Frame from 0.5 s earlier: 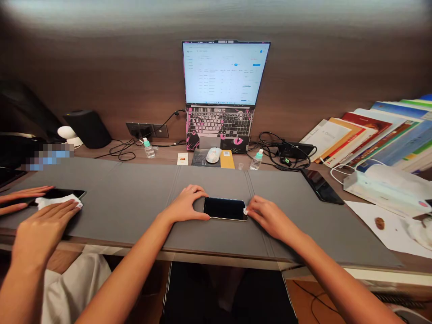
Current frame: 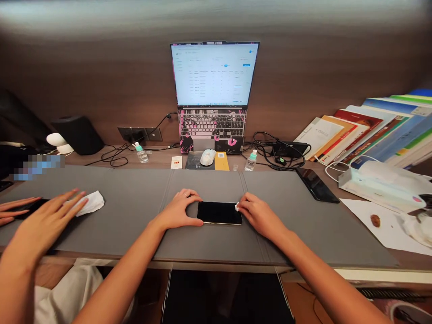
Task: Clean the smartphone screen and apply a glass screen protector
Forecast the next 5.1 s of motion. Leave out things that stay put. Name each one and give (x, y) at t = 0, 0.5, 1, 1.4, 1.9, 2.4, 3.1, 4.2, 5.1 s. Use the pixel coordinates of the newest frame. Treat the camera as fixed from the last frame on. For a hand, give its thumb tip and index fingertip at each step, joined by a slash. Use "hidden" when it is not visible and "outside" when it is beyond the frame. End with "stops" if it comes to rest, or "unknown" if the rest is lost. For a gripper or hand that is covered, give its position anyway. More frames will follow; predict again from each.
white cleaning wipe: (238, 207) (234, 217) (212, 220) (199, 209) (206, 215) (215, 208) (201, 202) (238, 222) (219, 222)
right hand: (240, 206)/(239, 213) (237, 218)/(236, 227) (215, 219)/(215, 226) (204, 210)/(201, 214) (208, 215)/(205, 220) (218, 208)/(216, 213) (201, 200)/(202, 204) (239, 220)/(241, 230) (224, 221)/(222, 229)

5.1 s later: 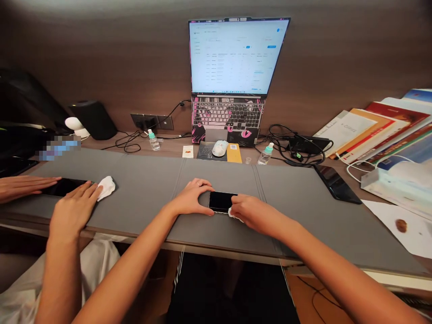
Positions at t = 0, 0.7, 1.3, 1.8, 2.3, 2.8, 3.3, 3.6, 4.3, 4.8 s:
smartphone with pale metal edge: (226, 202) (232, 203) (235, 204) (232, 204) stops
white cleaning wipe: (232, 213) (242, 184) (250, 181) (249, 191) (255, 189) (255, 191) (254, 191) (255, 191) (259, 197) (259, 193)
left hand: (212, 214)/(216, 193) (213, 214)/(215, 193) (222, 214)/(225, 194) (223, 203)/(218, 195) (213, 187)/(206, 193) (205, 193)/(204, 195) (209, 198)/(205, 195) (208, 196)/(203, 197) (218, 216)/(224, 192) (217, 211)/(215, 193)
right hand: (236, 213)/(234, 220) (243, 181)/(238, 185) (251, 177)/(247, 177) (250, 187)/(251, 190) (253, 185)/(250, 186) (249, 183)/(246, 183) (248, 182)/(245, 182) (248, 183)/(244, 182) (251, 181)/(248, 183) (235, 216)/(231, 186)

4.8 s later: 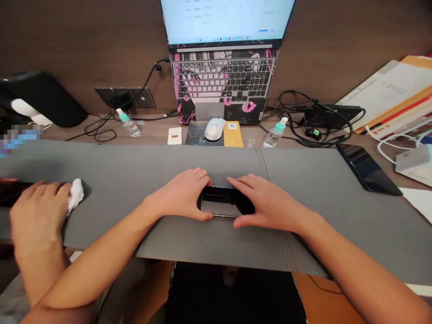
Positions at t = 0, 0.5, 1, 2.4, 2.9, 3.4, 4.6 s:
smartphone with pale metal edge: (226, 202) (229, 192) (231, 204) (231, 224) stops
left hand: (210, 215)/(208, 190) (220, 220)/(220, 172) (232, 241)/(237, 177) (231, 265)/(246, 199) (231, 267)/(247, 198) (232, 266)/(247, 197) (235, 259)/(245, 196)
right hand: (234, 221)/(227, 180) (233, 210)/(229, 168) (227, 234)/(227, 179) (231, 248)/(233, 210) (233, 248)/(234, 212) (232, 246)/(235, 212) (234, 244)/(240, 211)

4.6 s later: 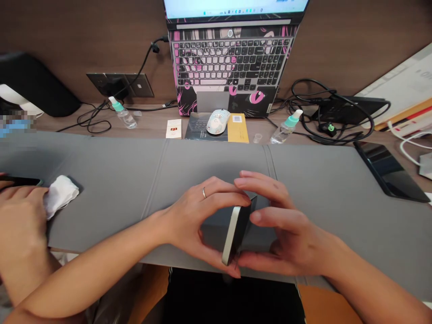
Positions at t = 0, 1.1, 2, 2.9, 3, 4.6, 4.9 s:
smartphone with pale metal edge: (236, 232) (226, 198) (229, 208) (225, 207) stops
white cleaning wipe: (281, 196) (281, 196) (281, 196) (281, 196) (281, 196) (241, 202) (237, 198)
clear glass screen protector: (244, 227) (276, 205) (330, 205) (234, 170) (233, 171) (228, 170) (228, 170)
left hand: (240, 278)/(256, 206) (216, 215)/(218, 172) (226, 231)/(224, 189) (225, 180)/(222, 154) (222, 167)/(219, 148) (212, 173)/(213, 178) (211, 166)/(216, 168)
right hand: (239, 258)/(249, 226) (274, 202)/(283, 182) (387, 182)/(359, 137) (294, 160)/(292, 146) (287, 164)/(285, 171) (240, 199)/(239, 204) (237, 194)/(236, 202)

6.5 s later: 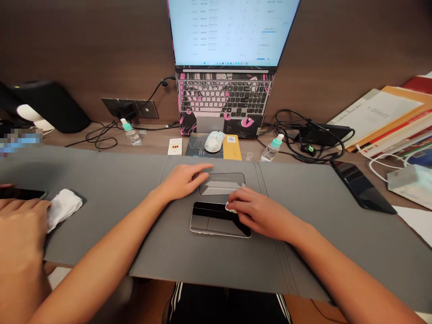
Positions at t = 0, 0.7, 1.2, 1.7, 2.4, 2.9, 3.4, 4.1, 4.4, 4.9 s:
white cleaning wipe: (231, 208) (234, 207) (229, 207) (235, 208) (241, 204) (247, 214) (248, 203) (233, 190) (236, 189) (243, 188)
left hand: (206, 174)/(212, 167) (210, 176)/(216, 172) (207, 172)/(213, 168) (208, 173)/(214, 170) (207, 176)/(213, 172) (206, 174)/(212, 171) (205, 173)/(211, 171) (230, 197)/(230, 195) (234, 193)/(214, 201) (227, 182)/(229, 188)
right hand: (239, 211)/(228, 213) (241, 209)/(233, 214) (238, 208)/(229, 213) (239, 210)/(230, 214) (240, 204)/(236, 207) (239, 203)/(239, 206) (248, 202)/(241, 190) (249, 180)/(243, 181) (257, 173)/(249, 173) (244, 187)/(243, 193)

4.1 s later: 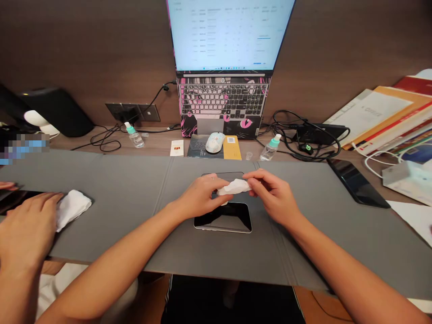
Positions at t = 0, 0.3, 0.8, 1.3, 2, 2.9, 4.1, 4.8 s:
white cleaning wipe: (234, 188) (236, 187) (243, 186) (239, 198) (235, 207) (237, 195) (237, 189) (238, 187)
left hand: (231, 195)/(231, 193) (234, 190)/(216, 199) (228, 181)/(230, 187) (232, 191)/(230, 180) (234, 191)/(224, 185) (228, 187)/(219, 181) (226, 182)/(222, 187) (226, 185)/(225, 188)
right hand: (249, 178)/(243, 180) (255, 171)/(248, 172) (244, 185)/(243, 191) (240, 196)/(244, 200) (239, 202)/(227, 187) (249, 190)/(235, 188) (264, 186)/(250, 162) (242, 194)/(246, 195)

